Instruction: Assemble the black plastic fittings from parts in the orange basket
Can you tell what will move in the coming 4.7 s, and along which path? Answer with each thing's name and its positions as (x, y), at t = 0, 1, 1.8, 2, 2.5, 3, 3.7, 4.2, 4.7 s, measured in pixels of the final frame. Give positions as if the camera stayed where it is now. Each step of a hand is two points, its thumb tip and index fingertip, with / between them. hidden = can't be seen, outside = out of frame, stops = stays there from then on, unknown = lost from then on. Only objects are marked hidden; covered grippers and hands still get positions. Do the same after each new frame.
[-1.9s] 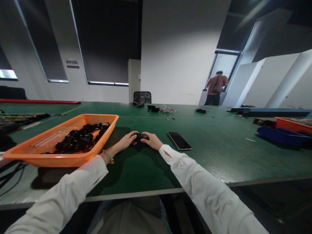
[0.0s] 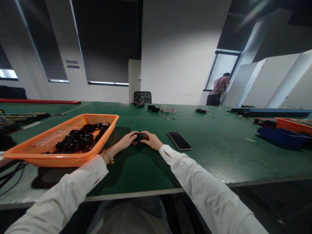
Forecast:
left hand: (137, 136)/(140, 134) (137, 136)/(140, 134) (137, 136)/(140, 134) (137, 136)/(140, 134) (138, 136)/(139, 135) (139, 138)/(139, 136) (139, 139)/(140, 134) (136, 131)/(139, 135) (131, 130)/(136, 138)

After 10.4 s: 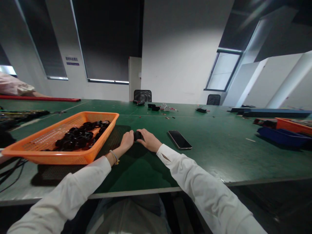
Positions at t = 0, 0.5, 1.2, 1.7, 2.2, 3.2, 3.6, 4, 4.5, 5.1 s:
left hand: (132, 135)/(134, 137) (132, 133)/(134, 136) (131, 134)/(135, 137) (131, 129)/(135, 137) (131, 136)/(134, 136) (130, 136)/(134, 135) (131, 128)/(136, 135) (131, 135)/(134, 136) (131, 129)/(135, 136) (131, 136)/(134, 137)

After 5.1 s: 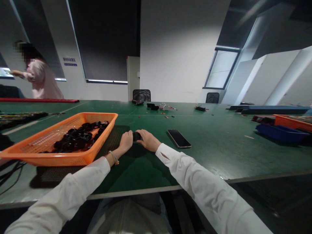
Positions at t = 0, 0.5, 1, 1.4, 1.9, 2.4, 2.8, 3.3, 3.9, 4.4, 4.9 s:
left hand: (130, 136)/(133, 137) (131, 129)/(135, 137) (130, 134)/(133, 137) (131, 132)/(134, 136) (130, 135)/(132, 137) (130, 130)/(136, 136) (130, 134)/(134, 136) (132, 133)/(135, 135) (130, 135)/(133, 135) (131, 131)/(135, 135) (131, 134)/(135, 135)

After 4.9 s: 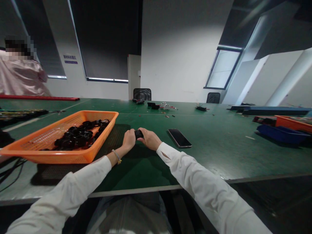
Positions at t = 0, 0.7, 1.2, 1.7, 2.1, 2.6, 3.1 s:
round black plastic fitting: (138, 134) (139, 131) (139, 132) (149, 129) (151, 129) (152, 125) (152, 125)
left hand: (132, 133)/(135, 134) (133, 127)/(139, 135) (132, 131)/(135, 135) (133, 129)/(137, 131) (139, 135)/(140, 135) (142, 139)/(141, 138) (143, 141)/(141, 144)
right hand: (136, 139)/(136, 132) (138, 136)/(136, 127) (137, 133)/(137, 130) (146, 131)/(148, 126) (150, 132)/(151, 123) (145, 134)/(146, 132) (144, 137)/(146, 133)

